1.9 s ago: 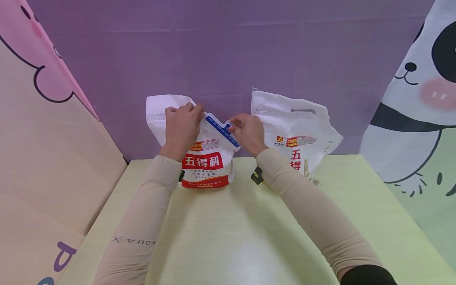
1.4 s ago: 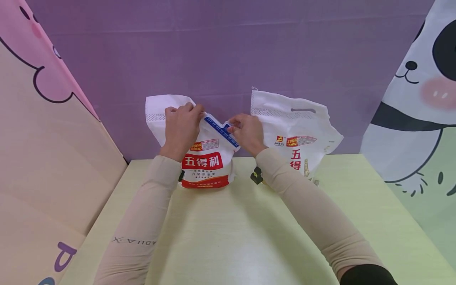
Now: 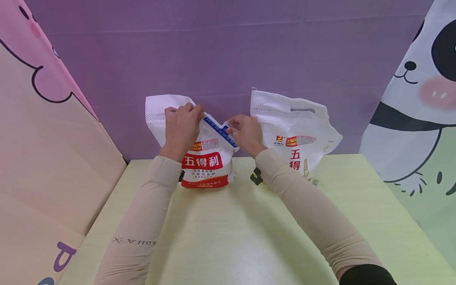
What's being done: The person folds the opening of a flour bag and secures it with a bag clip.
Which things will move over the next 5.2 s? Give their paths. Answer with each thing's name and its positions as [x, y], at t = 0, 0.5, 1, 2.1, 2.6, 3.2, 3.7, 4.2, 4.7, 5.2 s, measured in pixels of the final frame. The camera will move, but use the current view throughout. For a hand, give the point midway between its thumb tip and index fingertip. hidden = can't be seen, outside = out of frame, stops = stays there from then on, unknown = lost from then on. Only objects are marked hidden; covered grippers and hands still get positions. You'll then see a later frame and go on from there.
left hand: [199, 115] [199, 115] [199, 115] [204, 115] [210, 123] [227, 131] [250, 137] [270, 143] [287, 138] [298, 120]
right hand: [222, 127] [222, 127] [221, 128] [230, 132] [251, 151] [285, 156] [304, 155] [315, 151] [324, 144] [331, 139]

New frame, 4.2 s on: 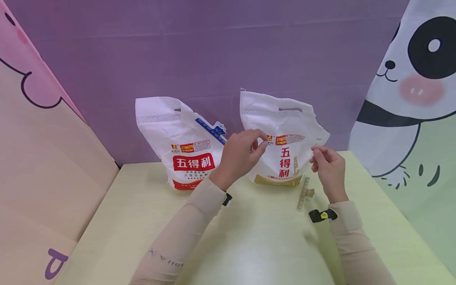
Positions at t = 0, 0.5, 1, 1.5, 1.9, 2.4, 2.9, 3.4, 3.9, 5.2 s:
left hand: [260, 142] [276, 136] [286, 119] [295, 110] [299, 107] [302, 111] [300, 114] [301, 116] [299, 117] [293, 112]
right hand: [304, 149] [312, 142] [319, 137] [318, 138] [311, 138] [306, 138] [306, 137] stops

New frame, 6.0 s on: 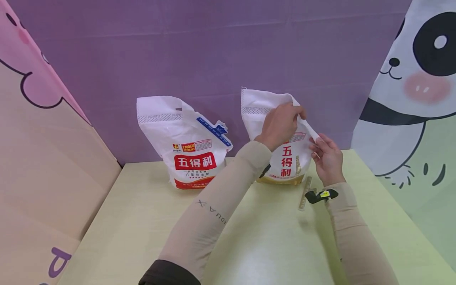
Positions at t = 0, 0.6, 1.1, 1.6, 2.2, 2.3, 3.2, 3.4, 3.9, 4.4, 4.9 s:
right hand: [308, 135] [306, 136] [306, 138] [306, 140] [304, 134] [303, 132] [297, 129] [298, 130] [301, 134] [304, 137] [307, 141]

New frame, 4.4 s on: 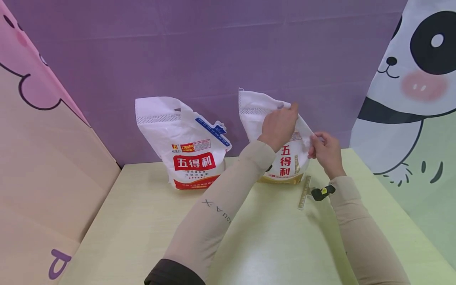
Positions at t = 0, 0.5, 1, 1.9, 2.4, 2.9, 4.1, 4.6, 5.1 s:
right hand: [302, 137] [305, 140] [306, 142] [307, 143] [308, 144] [308, 145] [310, 163] [308, 187] [306, 194]

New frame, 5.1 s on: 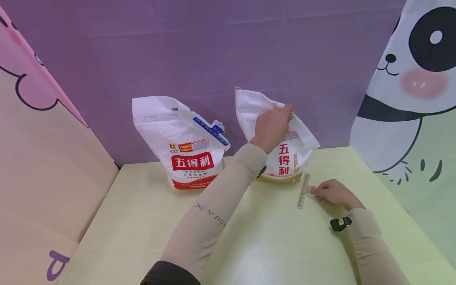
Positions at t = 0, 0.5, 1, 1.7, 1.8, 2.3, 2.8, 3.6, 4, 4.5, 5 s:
gold bag clip: [304, 191] [305, 192] [311, 192] [316, 187] [317, 187] [319, 186] [322, 162] [318, 140] [317, 134] [315, 128] [312, 127]
right hand: [305, 193] [306, 194] [309, 191] [312, 182] [312, 182] [313, 180] [320, 161] [320, 141] [319, 133] [318, 127] [314, 124]

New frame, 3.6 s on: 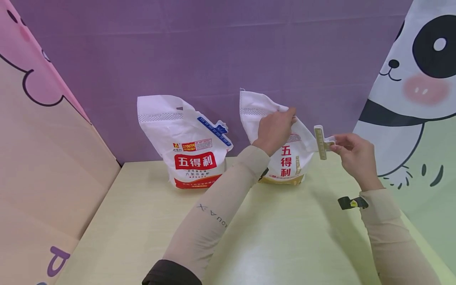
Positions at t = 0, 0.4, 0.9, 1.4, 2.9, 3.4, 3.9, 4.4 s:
gold bag clip: [321, 142] [320, 136] [319, 131] [315, 130] [308, 134] stops
right hand: [323, 144] [323, 136] [321, 129] [317, 127] [308, 130] stops

